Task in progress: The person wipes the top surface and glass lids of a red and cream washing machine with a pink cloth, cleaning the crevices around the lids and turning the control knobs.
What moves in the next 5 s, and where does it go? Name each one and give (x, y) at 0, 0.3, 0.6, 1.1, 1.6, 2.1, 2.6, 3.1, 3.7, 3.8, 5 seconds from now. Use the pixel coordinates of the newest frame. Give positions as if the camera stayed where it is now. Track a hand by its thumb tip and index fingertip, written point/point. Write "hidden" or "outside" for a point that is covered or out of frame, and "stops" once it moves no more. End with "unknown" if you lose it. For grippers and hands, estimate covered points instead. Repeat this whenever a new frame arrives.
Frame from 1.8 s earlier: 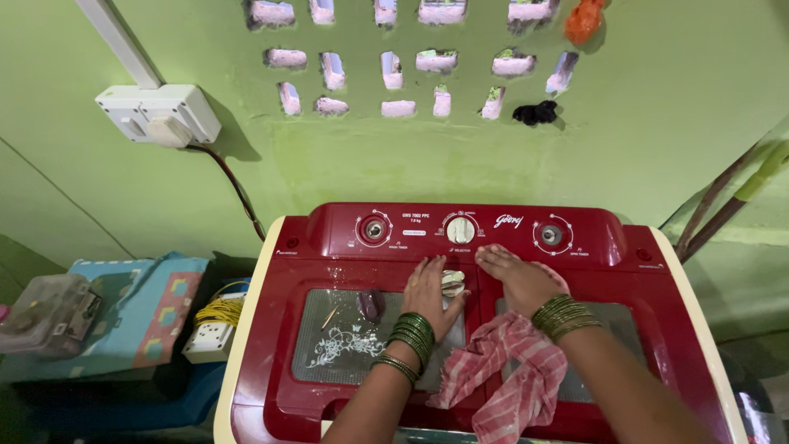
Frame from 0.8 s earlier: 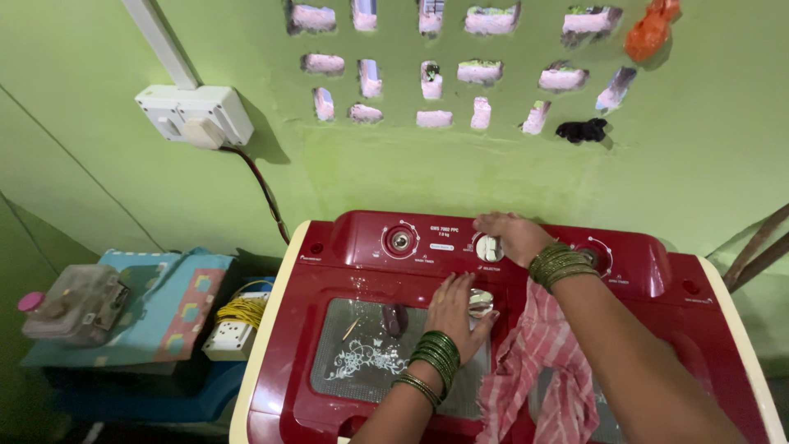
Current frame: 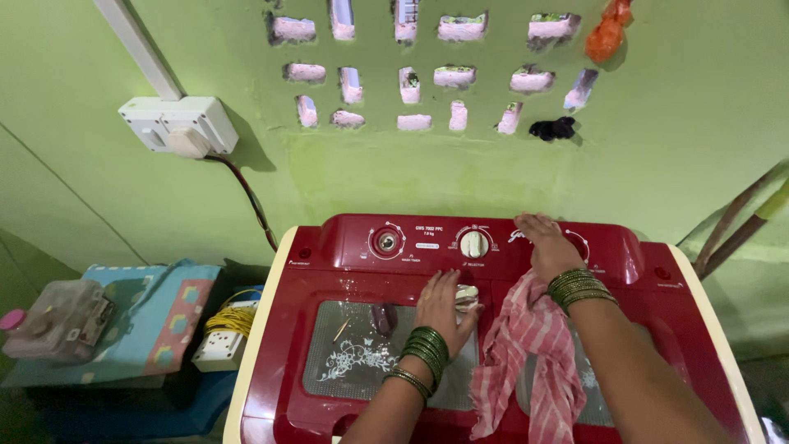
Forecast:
pink striped cloth: (526, 335) (513, 346) (510, 355) (530, 349) (536, 344) (520, 350) (483, 362) (510, 352) (537, 345) (539, 344) (533, 344)
right hand: (542, 245)/(518, 219) (534, 261)/(526, 225) (527, 282)/(522, 246) (573, 304)/(579, 265) (611, 291)/(618, 257) (550, 313)/(555, 277) (491, 301)/(483, 275) (567, 313)/(558, 278) (633, 305)/(638, 281) (641, 310)/(648, 284) (580, 300)/(580, 282)

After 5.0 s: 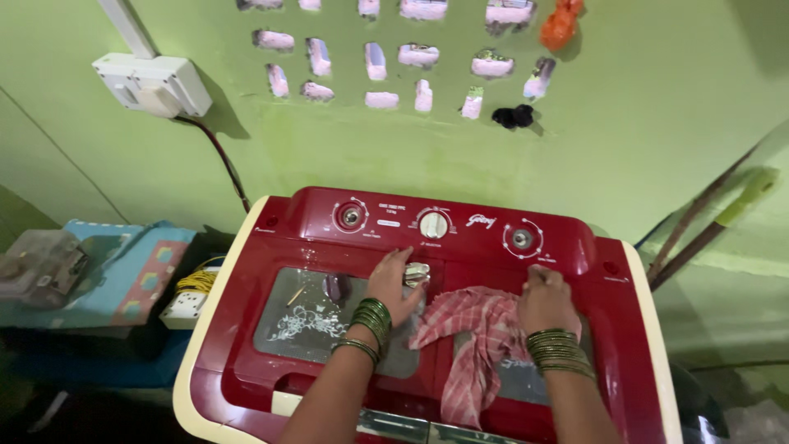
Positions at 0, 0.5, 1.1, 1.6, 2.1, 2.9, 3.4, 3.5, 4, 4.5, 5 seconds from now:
pink striped cloth: (481, 327) (446, 337) (449, 370) (496, 388) (535, 434) (565, 394) outside outside (596, 414) (575, 401) (579, 419)
left hand: (422, 283)/(408, 246) (410, 288)/(402, 248) (412, 353)/(405, 311) (446, 431)/(448, 421) (490, 426)/(494, 415) (451, 368)/(436, 324) (453, 369)/(436, 323) (452, 369)/(436, 324) (451, 366)/(435, 322) (433, 367)/(434, 321) (435, 368)/(436, 321)
right hand: (529, 288)/(533, 271) (455, 292)/(443, 262) (444, 353)/(435, 318) (520, 332)/(519, 306) (525, 316)/(520, 308) (478, 317)/(472, 299) (565, 333)/(550, 307) (575, 335)/(564, 310) (502, 320)/(493, 299) (473, 327)/(454, 313) (472, 380)/(454, 370)

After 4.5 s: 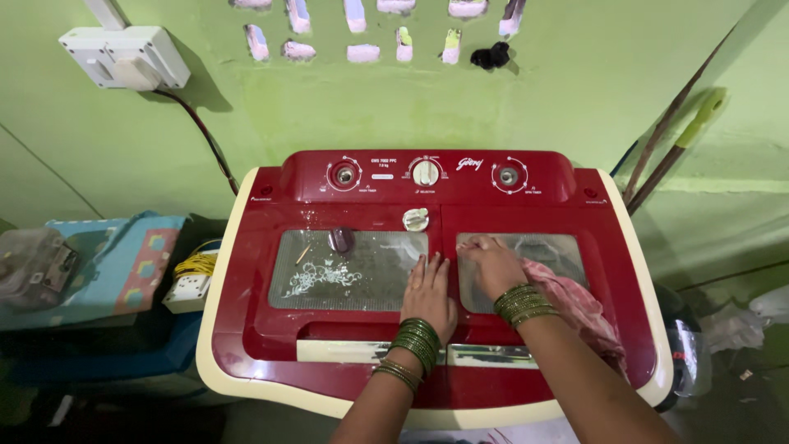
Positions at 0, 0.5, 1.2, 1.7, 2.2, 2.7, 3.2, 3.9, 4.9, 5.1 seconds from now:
pink striped cloth: (574, 308) (580, 319) (617, 332) (625, 396) (596, 354) (574, 339) (569, 393) (569, 397) (561, 393) (569, 396)
left hand: (446, 299)/(441, 259) (448, 299)/(443, 258) (474, 315)/(445, 259) (480, 315)/(448, 258) (474, 316)/(450, 258) (476, 318)/(450, 258) stops
right hand: (477, 261)/(458, 251) (483, 304)/(466, 299) (556, 320)/(522, 311) (600, 329)/(569, 312) (499, 311)/(470, 294) (483, 278)/(467, 245) (530, 267)/(512, 238) (553, 267)/(554, 239) (528, 265)/(515, 239) (547, 259)/(535, 236)

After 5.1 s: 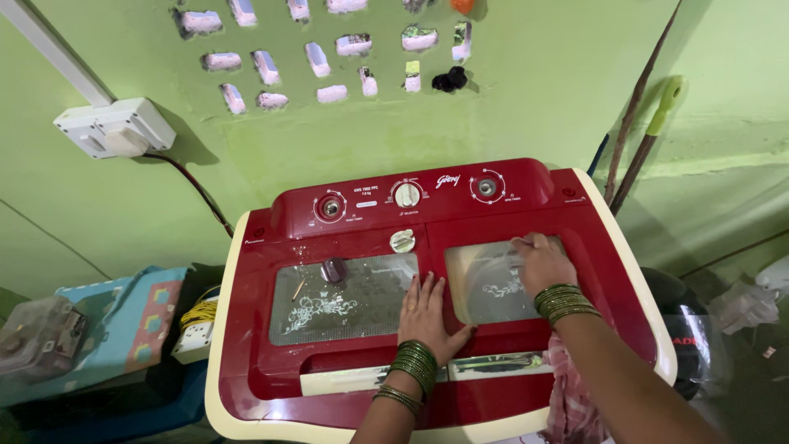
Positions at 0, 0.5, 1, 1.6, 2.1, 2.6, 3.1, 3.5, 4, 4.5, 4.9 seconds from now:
pink striped cloth: (570, 395) (571, 385) (587, 400) (579, 377) (574, 321) (572, 320) (578, 332) (597, 338) (592, 339) (577, 337) (577, 332)
left hand: (471, 329)/(438, 278) (470, 329)/(438, 280) (473, 330)/(436, 280) (470, 328)/(438, 278) (468, 328)/(436, 276) (457, 317)/(434, 274) (441, 319)/(433, 276) stops
right hand: (528, 261)/(514, 241) (549, 264)/(545, 239) (576, 309)/(557, 279) (542, 266)/(541, 237) (466, 258)/(464, 249) (456, 276)/(451, 269) (486, 319)/(460, 316) (533, 320)/(492, 321) (516, 327)/(475, 318) (480, 288)/(450, 268) (492, 278)/(466, 251)

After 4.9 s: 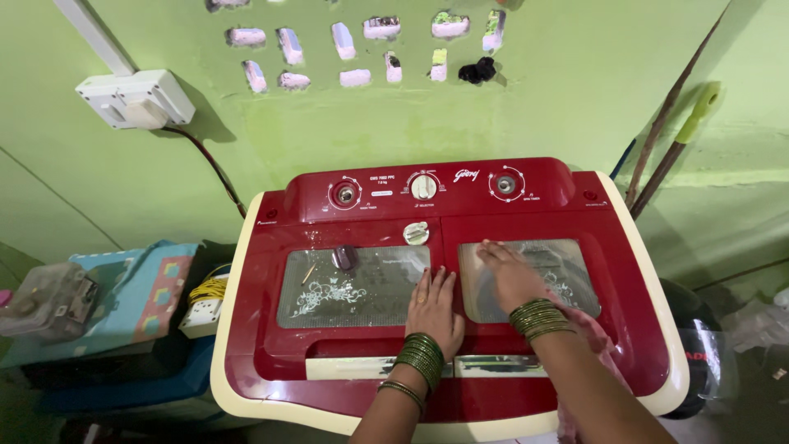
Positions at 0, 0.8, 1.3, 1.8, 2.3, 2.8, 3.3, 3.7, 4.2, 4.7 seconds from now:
pink striped cloth: (587, 340) (578, 403) (579, 427) (582, 398) (589, 399) (582, 432) (621, 416) (609, 438) (614, 414) (607, 391)
left hand: (454, 316)/(448, 272) (456, 315)/(449, 273) (453, 314)/(448, 274) (454, 312)/(447, 274) (475, 316)/(448, 270) stops
right hand: (503, 278)/(479, 248) (554, 270)/(542, 242) (575, 307)/(568, 273) (499, 332)/(489, 296) (502, 345)/(489, 309) (602, 347)/(576, 315) (631, 314)/(600, 287) (595, 339)/(582, 314) (568, 294)/(565, 270) (566, 265)/(557, 241)

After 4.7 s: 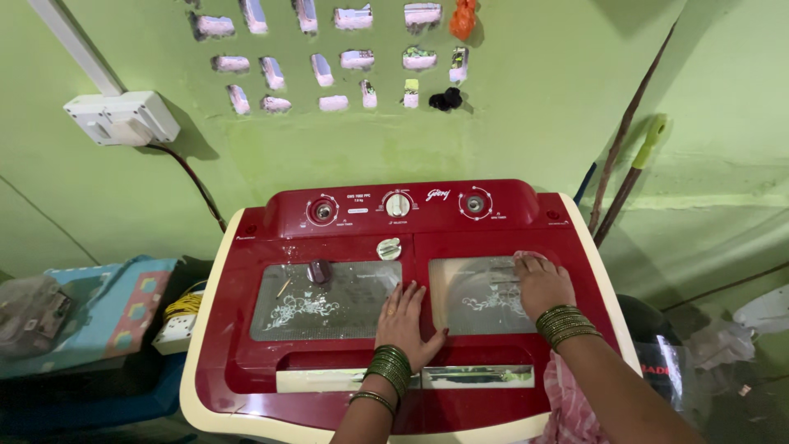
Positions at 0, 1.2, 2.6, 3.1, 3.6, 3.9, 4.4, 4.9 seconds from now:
pink striped cloth: (565, 401) (570, 440) (536, 438) (532, 428) (493, 429) (485, 409) (483, 408) (501, 386)
left hand: (442, 330)/(419, 286) (438, 327)/(417, 285) (404, 322)/(413, 285) stops
right hand: (526, 279)/(518, 257) (558, 339)/(546, 315) (457, 336)/(442, 332) (446, 337)/(430, 323) (437, 301)/(427, 294) (431, 280)/(426, 274) (447, 273)/(433, 262) (505, 273)/(492, 261)

